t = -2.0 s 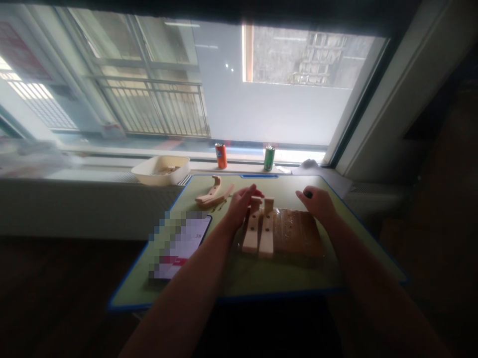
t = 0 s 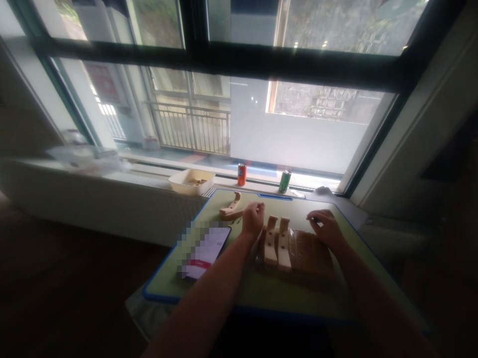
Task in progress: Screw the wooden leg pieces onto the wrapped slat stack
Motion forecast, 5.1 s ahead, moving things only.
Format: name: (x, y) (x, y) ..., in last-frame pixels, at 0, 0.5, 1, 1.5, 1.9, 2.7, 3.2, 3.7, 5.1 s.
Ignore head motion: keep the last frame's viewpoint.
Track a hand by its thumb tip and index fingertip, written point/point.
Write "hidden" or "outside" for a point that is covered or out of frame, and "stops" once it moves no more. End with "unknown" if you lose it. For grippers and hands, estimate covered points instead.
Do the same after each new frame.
curved wooden leg piece: (235, 215) (240, 211) (245, 206) (248, 204) (237, 204) (246, 224) (251, 225) (240, 216) (255, 224)
left hand: (263, 205)/(265, 208) (248, 212)/(251, 210) (251, 207)/(254, 196) (250, 202)/(251, 191) (238, 191)/(238, 195) (253, 217)/(249, 216) (254, 222)/(252, 220) (246, 209)/(244, 209) (252, 222)/(251, 222)

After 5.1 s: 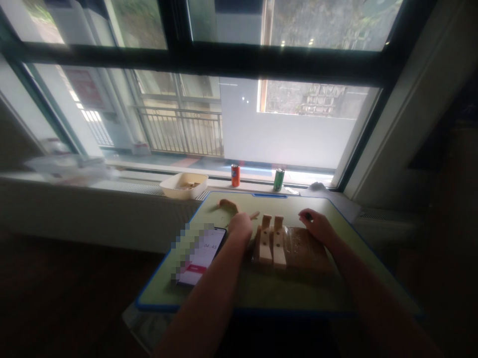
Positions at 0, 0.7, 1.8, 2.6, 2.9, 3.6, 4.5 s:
curved wooden leg piece: (249, 224) (253, 227) (247, 224) (251, 223) (248, 221) (252, 186) (281, 208)
black-handled screwdriver: (308, 218) (308, 218) (308, 217) (307, 217) (307, 217) (300, 207) (304, 226)
small dark screw: hidden hidden hidden hidden hidden (263, 160) (281, 189)
left hand: (247, 222)/(246, 222) (249, 224)/(249, 223) (250, 215)/(249, 215) (253, 220)/(252, 219) (252, 215)/(250, 215) (262, 169)/(261, 170) (283, 194)/(284, 196)
right hand: (303, 218)/(299, 216) (303, 218)/(299, 216) (302, 218)/(299, 216) (302, 218)/(299, 216) (302, 218)/(299, 216) (296, 206)/(292, 204) (290, 230)/(297, 229)

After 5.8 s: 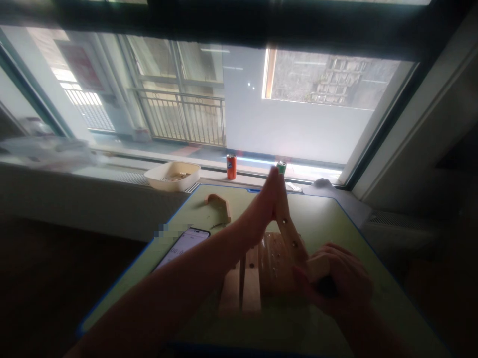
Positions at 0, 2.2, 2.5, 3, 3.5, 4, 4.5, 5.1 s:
curved wooden leg piece: (290, 234) (284, 252) (314, 252) (286, 264) (287, 265) (284, 263) (268, 262) (279, 272)
black-handled screwdriver: (326, 286) (324, 260) (356, 235) (298, 233) (294, 233) (292, 237) (295, 236) (291, 238)
left hand: (274, 168)/(279, 193) (249, 251)/(244, 258) (261, 231)/(260, 224) (245, 262)/(252, 268) (251, 255)/(253, 260) (257, 248)/(255, 252) (257, 248)/(262, 253) (258, 249)/(259, 254)
right hand: (297, 267)/(313, 271) (308, 272)/(303, 257) (337, 239)/(331, 225) (287, 231)/(277, 220) (283, 230)/(281, 218) (282, 233)/(286, 237) (285, 233)/(280, 226) (280, 234)/(279, 234)

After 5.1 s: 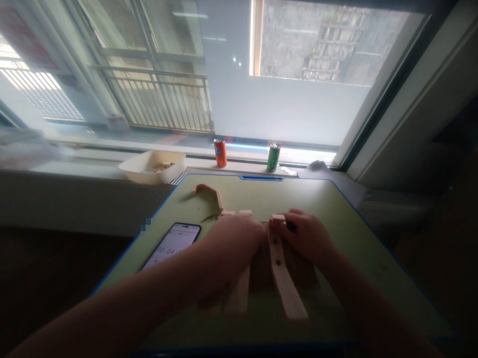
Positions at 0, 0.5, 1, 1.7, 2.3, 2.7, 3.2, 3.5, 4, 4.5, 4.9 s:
curved wooden leg piece: (279, 263) (277, 258) (276, 257) (286, 250) (273, 266) (272, 263) (272, 264) (274, 264) stops
black-handled screwdriver: (290, 226) (293, 224) (290, 224) (289, 226) (286, 240) (305, 247) (306, 244) (299, 246) (296, 248) stops
left hand: (254, 241)/(255, 246) (269, 207)/(266, 210) (255, 217)/(254, 222) (274, 218)/(275, 221) (273, 215)/(272, 221) (282, 234)/(282, 236) (279, 237)/(280, 239) (270, 251)/(267, 250) (272, 250)/(269, 247) (272, 251)/(272, 248) (273, 253)/(272, 249)
right hand: (278, 223)/(276, 222) (279, 221)/(279, 220) (274, 220)/(274, 220) (276, 223)/(278, 216) (277, 237)/(282, 241) (286, 243)/(279, 225) (288, 243)/(281, 233) (286, 243)/(276, 234) (280, 248)/(272, 243) (281, 246)/(271, 239) (287, 248)/(274, 241)

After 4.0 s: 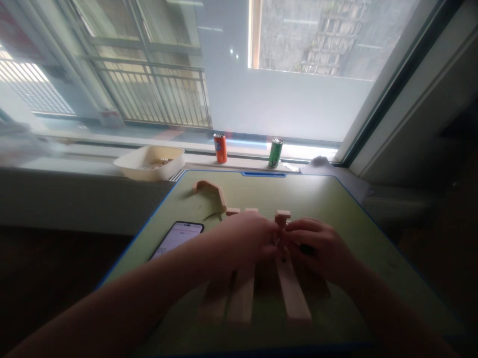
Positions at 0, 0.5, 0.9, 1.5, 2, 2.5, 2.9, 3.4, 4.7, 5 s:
black-handled screwdriver: (307, 249) (303, 247) (305, 249) (301, 249) (308, 240) (308, 240) (310, 245) (307, 241) (308, 226) (308, 231)
right hand: (290, 248)/(281, 244) (290, 246)/(280, 239) (296, 248)/(283, 241) (290, 248)/(282, 244) (294, 241)/(287, 232) (292, 244)/(286, 238) (296, 244)/(282, 239) (290, 241)/(281, 235) (340, 195)/(355, 222) (344, 207)/(355, 230)

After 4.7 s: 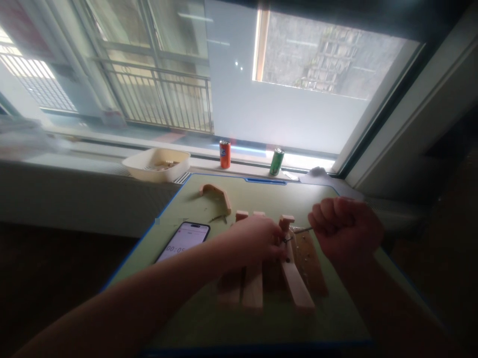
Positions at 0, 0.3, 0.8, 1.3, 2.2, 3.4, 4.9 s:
black-handled screwdriver: (312, 228) (312, 233) (313, 234) (296, 227) (288, 222) (300, 210) (317, 215)
left hand: (291, 256)/(284, 250) (291, 257)/(283, 251) (291, 258)/(283, 251) (288, 257)/(280, 252) (284, 249)/(278, 249) (296, 231)/(285, 230) (317, 230)/(310, 230)
right hand: (340, 201)/(353, 226) (343, 213)/(353, 233) (337, 214)/(348, 235) (308, 198)/(325, 213) (289, 197)/(308, 205) (297, 197)/(292, 204) (321, 220)/(330, 215)

